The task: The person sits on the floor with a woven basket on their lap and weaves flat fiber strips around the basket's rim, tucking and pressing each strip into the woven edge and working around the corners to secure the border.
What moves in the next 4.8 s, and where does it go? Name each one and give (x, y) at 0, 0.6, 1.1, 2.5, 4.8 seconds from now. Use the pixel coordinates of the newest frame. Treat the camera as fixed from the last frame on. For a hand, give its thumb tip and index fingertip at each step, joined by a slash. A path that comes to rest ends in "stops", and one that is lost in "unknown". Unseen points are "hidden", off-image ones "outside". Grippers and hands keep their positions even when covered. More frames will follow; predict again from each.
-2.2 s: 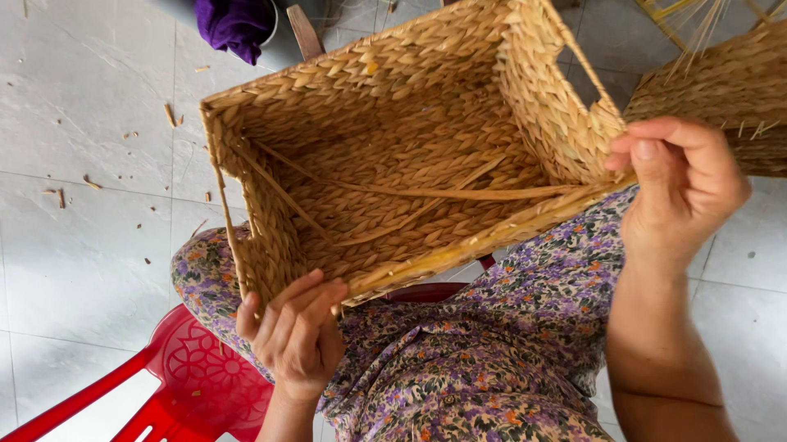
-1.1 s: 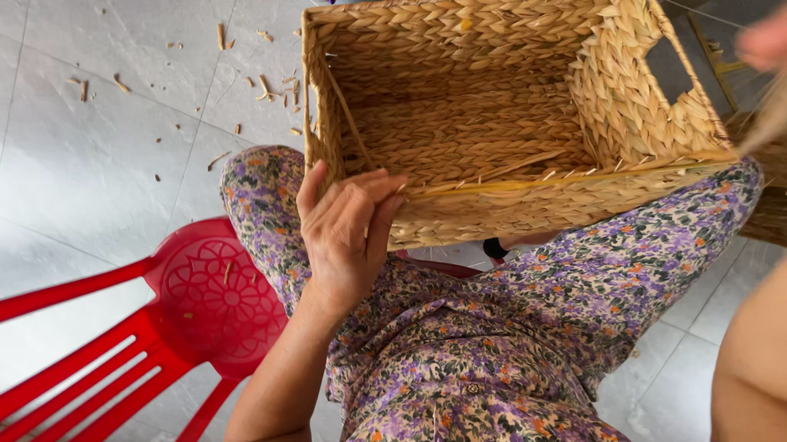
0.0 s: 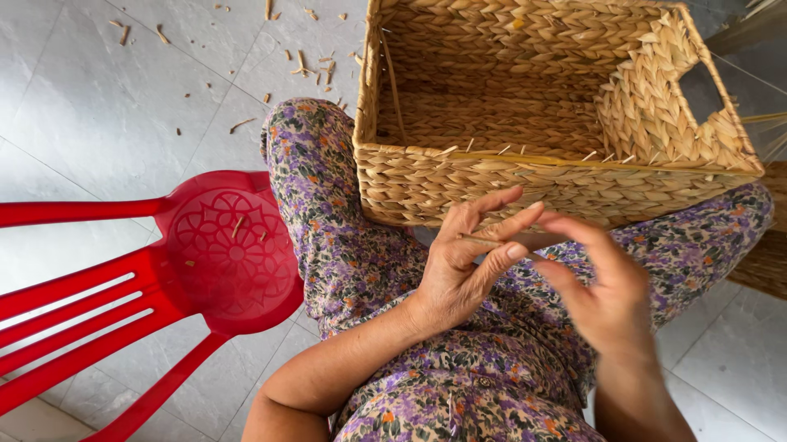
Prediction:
long flat fiber strip: (510, 238) (513, 175) (482, 171) (537, 161) hidden
left hand: (526, 258)/(536, 237) (444, 173)/(445, 161) (435, 158)/(431, 146) (442, 143)/(442, 140) (442, 154)/(436, 150)
right hand: (541, 264)/(555, 230) (541, 197)/(547, 183) (517, 182)/(522, 171) (597, 169)/(560, 151) unknown

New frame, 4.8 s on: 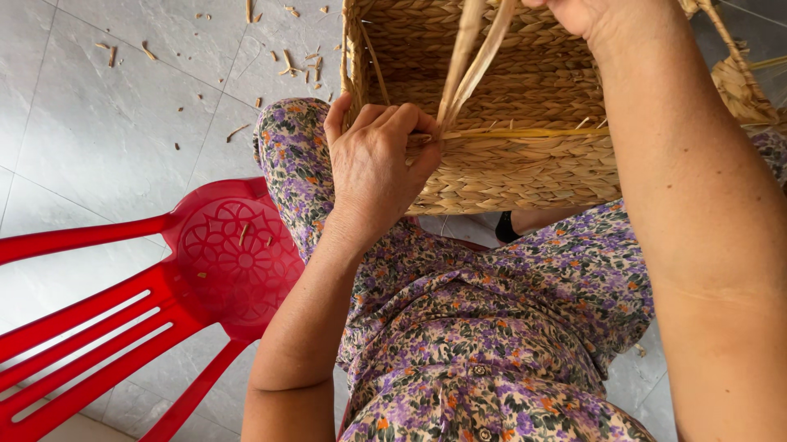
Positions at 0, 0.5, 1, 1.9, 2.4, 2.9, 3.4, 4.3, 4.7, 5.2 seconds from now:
woven rectangular basket: (529, 88) (530, 91) (532, 91) (532, 94) (532, 99) (532, 102) (533, 110) (530, 110) (535, 90) (535, 85)
long flat fiber strip: hidden hidden hidden (457, 66) (449, 61) (450, 58) (456, 58) (434, 56) (434, 60) (526, 276)
left hand: (435, 140)/(428, 136) (439, 146)/(426, 134) (431, 142)/(423, 134) (429, 143)/(421, 137) (430, 144)/(421, 135) (430, 142)/(421, 136) (430, 143)/(420, 136) (422, 122)/(413, 129) (422, 119)/(413, 126) (427, 117)/(417, 127)

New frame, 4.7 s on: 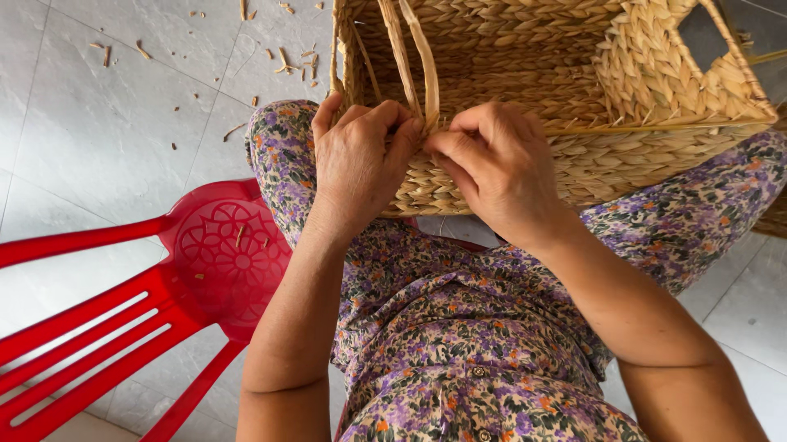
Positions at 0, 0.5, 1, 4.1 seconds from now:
long flat fiber strip: (425, 59) (518, 281) (525, 266) hidden
left hand: (414, 119)/(406, 126) (420, 117)/(410, 127) (420, 122)/(414, 117) (425, 133)/(408, 124)
right hand: (439, 160)/(440, 148) (577, 351)/(589, 350) (588, 325)/(561, 295) unknown

